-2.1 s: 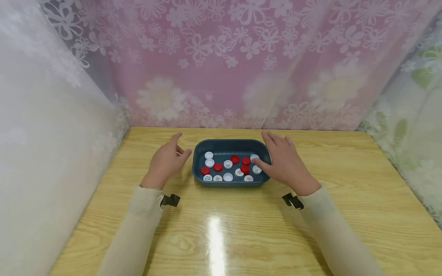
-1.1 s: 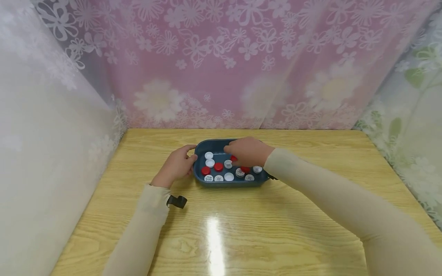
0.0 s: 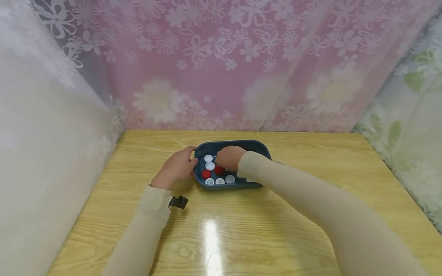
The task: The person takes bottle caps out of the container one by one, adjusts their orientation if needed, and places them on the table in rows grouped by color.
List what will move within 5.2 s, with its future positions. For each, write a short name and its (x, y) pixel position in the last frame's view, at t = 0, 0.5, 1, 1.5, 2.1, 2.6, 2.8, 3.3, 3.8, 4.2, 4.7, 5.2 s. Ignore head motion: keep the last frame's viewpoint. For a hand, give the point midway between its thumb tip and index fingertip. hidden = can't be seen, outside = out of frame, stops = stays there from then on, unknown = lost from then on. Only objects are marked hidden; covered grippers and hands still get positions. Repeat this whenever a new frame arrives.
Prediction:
white bottle cap with QR code: hidden hidden hidden hidden (224, 166) (216, 223) (210, 222) (205, 213) (209, 212) stops
left hand: (203, 154) (204, 162) (202, 160) (201, 163) (201, 159) (201, 159) (200, 159) (201, 158) stops
right hand: (231, 166) (230, 166) (229, 167) (230, 167) (224, 171) (216, 224) (213, 224) (212, 216) (223, 191) (258, 158) (255, 161) (256, 162)

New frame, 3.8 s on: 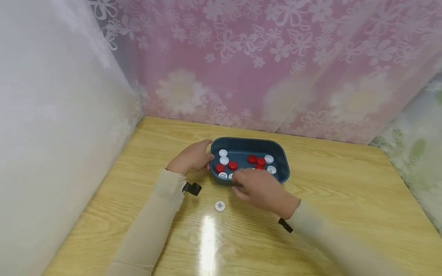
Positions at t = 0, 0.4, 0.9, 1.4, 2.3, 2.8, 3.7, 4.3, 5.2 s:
white bottle cap with green logo: (269, 159) (269, 159) hidden hidden (265, 157) (263, 158) (262, 152) (255, 185) (238, 207)
right hand: (240, 187) (275, 159) (271, 162) (272, 162) (269, 161) (266, 163) (264, 154) (257, 189) (243, 208)

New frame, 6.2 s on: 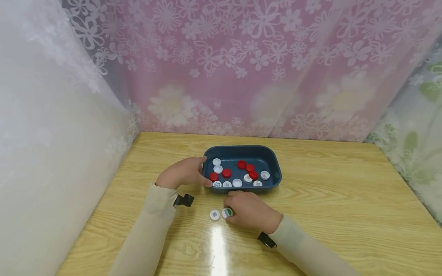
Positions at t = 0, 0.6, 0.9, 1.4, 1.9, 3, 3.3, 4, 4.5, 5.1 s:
white bottle cap with QR code: (265, 175) (265, 175) (265, 175) (265, 175) (265, 175) (263, 173) (261, 170) (259, 171) (259, 170) (247, 213)
right hand: (232, 215) (232, 216) (231, 216) (231, 217) (232, 206) (267, 174) (265, 171) (264, 169) (262, 168) (247, 213)

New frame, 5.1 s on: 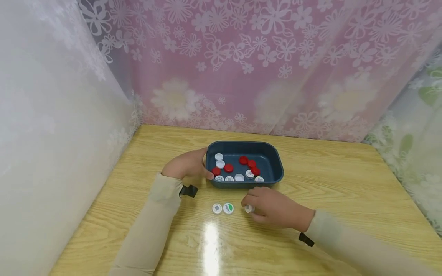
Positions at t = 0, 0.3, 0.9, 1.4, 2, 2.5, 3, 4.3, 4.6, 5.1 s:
white bottle cap with QR code: (249, 208) (243, 209) (237, 211) stops
white bottle cap with QR code: (249, 174) (249, 174) (249, 174) (249, 174) (250, 178) (245, 165) (254, 215) (249, 211) stops
right hand: (250, 208) (246, 212) (248, 185) (251, 175) (249, 179) (247, 169) (255, 214) (269, 176) (267, 179) (262, 175)

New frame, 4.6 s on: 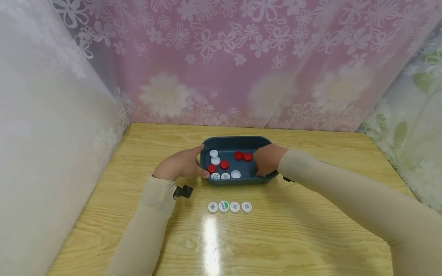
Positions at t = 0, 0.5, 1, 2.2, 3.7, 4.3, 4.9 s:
white bottle cap with QR code: (257, 173) (255, 170) (253, 167) (252, 167) (265, 206) (258, 204) (258, 206)
right hand: (264, 174) (258, 170) (255, 168) (254, 169) (268, 208) (259, 204) (240, 172)

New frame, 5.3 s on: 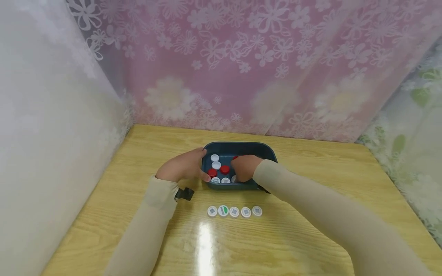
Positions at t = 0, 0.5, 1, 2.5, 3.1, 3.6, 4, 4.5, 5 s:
white bottle cap: (234, 179) (245, 171) (245, 171) (245, 170) (247, 165) (256, 165) (243, 216) (222, 235) (213, 229)
left hand: (214, 164) (214, 164) (214, 164) (212, 155) stops
right hand: (239, 175) (248, 170) (248, 172) (250, 172) (250, 166) (256, 169) (246, 218) (227, 236) (220, 232)

